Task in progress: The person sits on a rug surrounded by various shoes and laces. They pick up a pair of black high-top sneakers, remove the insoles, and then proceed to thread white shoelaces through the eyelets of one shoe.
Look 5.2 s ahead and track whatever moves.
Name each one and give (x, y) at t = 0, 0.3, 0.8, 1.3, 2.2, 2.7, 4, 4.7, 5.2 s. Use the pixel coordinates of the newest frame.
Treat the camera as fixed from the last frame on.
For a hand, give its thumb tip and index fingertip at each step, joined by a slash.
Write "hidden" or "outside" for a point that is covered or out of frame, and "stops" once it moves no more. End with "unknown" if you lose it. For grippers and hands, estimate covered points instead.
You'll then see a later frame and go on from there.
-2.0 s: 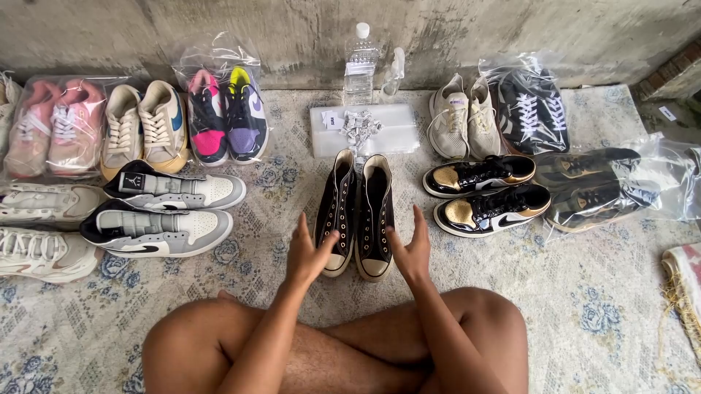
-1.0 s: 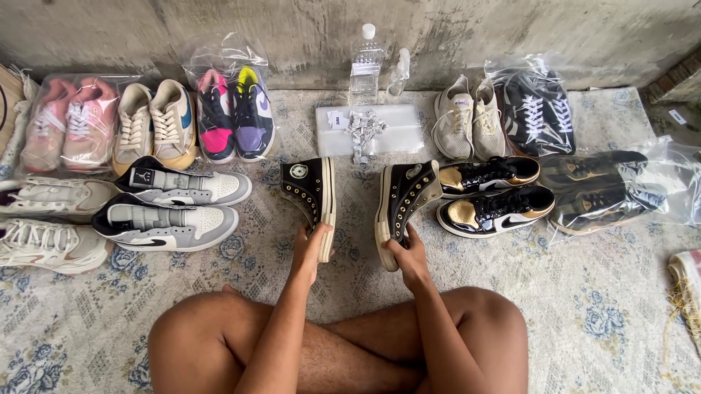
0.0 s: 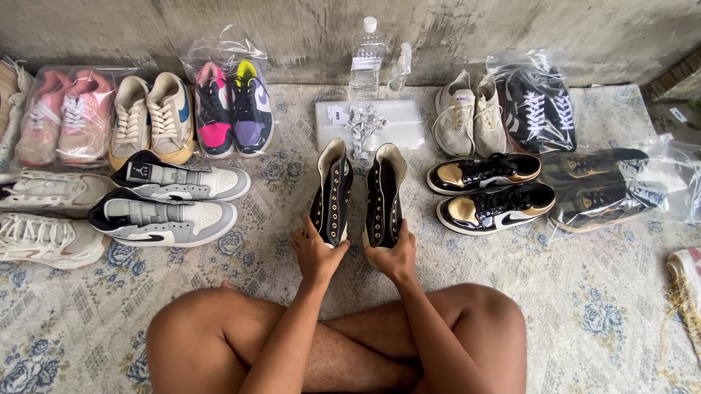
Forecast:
black high-top sneaker: (332, 199) (338, 204) (339, 212) (341, 208) (337, 210) stops
left hand: (349, 242)/(307, 217) (348, 233)/(318, 221) (326, 231)/(317, 234) (331, 235)/(318, 226) (319, 234)/(314, 238) (325, 238)/(316, 238) (320, 221)/(321, 215) (320, 211)/(317, 209) (320, 221)/(321, 213)
right hand: (366, 252)/(404, 221) (363, 254)/(400, 221) (361, 256)/(398, 227) (357, 243)/(365, 225) (339, 210)/(328, 189) (338, 191)/(337, 182) (347, 223)/(352, 216) (343, 223)/(348, 215) (348, 223)/(350, 222)

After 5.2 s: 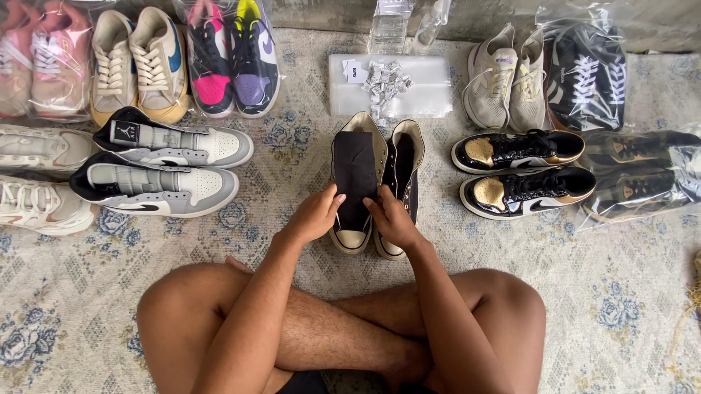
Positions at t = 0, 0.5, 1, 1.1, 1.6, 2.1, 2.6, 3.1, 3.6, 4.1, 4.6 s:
left hand: (336, 197)/(337, 187) (336, 198)/(335, 184) (350, 188)/(337, 179) (355, 191)/(340, 177) (370, 202)/(358, 178) (356, 193)/(343, 173) (359, 193)/(352, 184) (333, 181)/(334, 195) (336, 195)/(332, 185) (338, 206)/(329, 204) (367, 211)/(365, 206)
right hand: (368, 203)/(370, 201) (367, 205)/(366, 200) (368, 202)/(363, 196) (370, 202)/(363, 196) (359, 216)/(355, 189) (346, 216)/(368, 176) (331, 205)/(355, 174) (328, 212)/(348, 179) (351, 165)/(353, 172) (352, 207)/(364, 183) (407, 199)/(408, 191)

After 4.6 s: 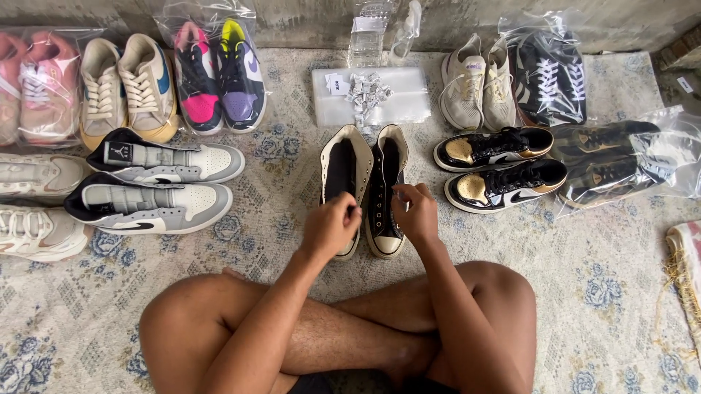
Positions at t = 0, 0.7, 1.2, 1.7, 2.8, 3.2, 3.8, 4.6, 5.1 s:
left hand: (356, 212)/(354, 208) (367, 206)/(364, 208) (368, 206)/(367, 208) (369, 205)/(368, 205) (380, 190)/(367, 190) (380, 199)/(368, 198) (375, 203)/(364, 201) (373, 217)/(365, 212) (382, 198)/(373, 196)
right hand: (394, 199)/(394, 191) (396, 201)/(402, 194) (378, 192)/(386, 209) (381, 190)/(402, 189) (407, 189)/(405, 186) (404, 195)/(405, 190) (403, 199)/(406, 201) (400, 219)/(402, 207) (402, 196)/(398, 194)

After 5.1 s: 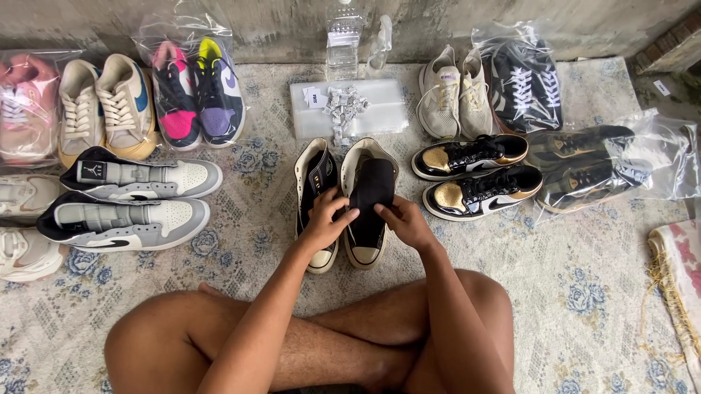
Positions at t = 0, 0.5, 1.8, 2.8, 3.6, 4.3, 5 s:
left hand: (359, 213)/(352, 210) (359, 171)/(354, 172) (357, 207)/(358, 205) (362, 194)/(362, 195) (355, 185)/(349, 169) (358, 213)/(353, 213) (361, 201)/(361, 200)
right hand: (379, 210)/(376, 209) (384, 179)/(384, 179) (386, 202)/(384, 199) (388, 198)/(388, 206) (388, 187)/(387, 183) (384, 210)/(396, 179) (379, 212)/(385, 202)

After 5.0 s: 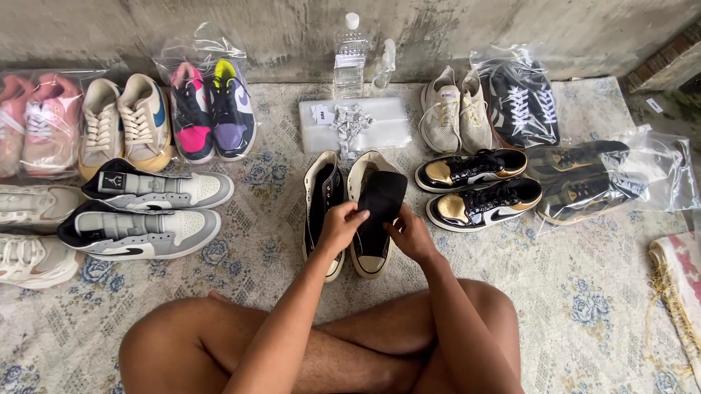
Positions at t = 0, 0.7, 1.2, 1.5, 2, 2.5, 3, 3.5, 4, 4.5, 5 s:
left hand: (366, 214)/(365, 214) (361, 186)/(360, 180) (359, 228)/(357, 220) (358, 240)/(351, 246) (356, 239)/(353, 243) (356, 240)/(353, 244) (355, 240)/(353, 244) (352, 239)/(353, 243) (327, 229)/(321, 217) (318, 227)/(315, 220) (319, 230)/(309, 221)
right hand: (383, 225)/(389, 216) (395, 199)/(394, 194) (390, 210)/(392, 197) (362, 230)/(383, 217) (370, 232)/(391, 206) (369, 233)/(393, 204) (372, 231)/(391, 209) (383, 220)/(390, 205) (361, 226)/(369, 223) (357, 235)/(366, 231) (357, 237)/(367, 233)

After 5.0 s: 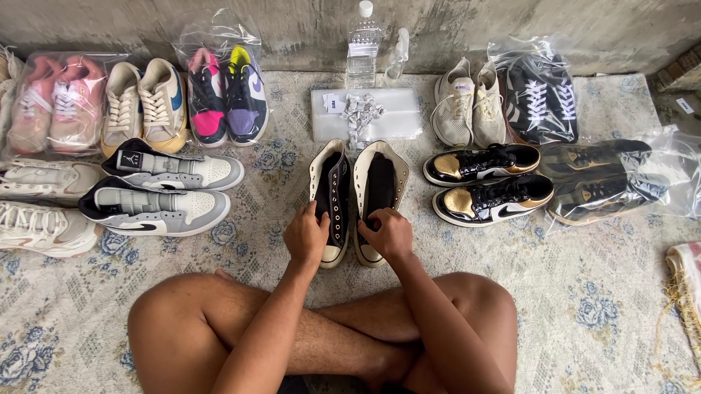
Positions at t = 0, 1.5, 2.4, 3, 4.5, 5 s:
black high-top sneaker: (330, 201) (336, 203) (332, 204) (334, 201) (336, 206) (302, 205)
left hand: (325, 215)/(316, 206) (336, 212)/(334, 212) (323, 225)/(309, 212) (343, 223)/(324, 218) (336, 227)/(334, 229) (276, 208)/(277, 207)
right hand: (362, 223)/(372, 221) (348, 197)/(340, 214) (346, 173)/(350, 164) (342, 170)/(338, 155) (341, 168)/(342, 163) (343, 172)/(344, 159)

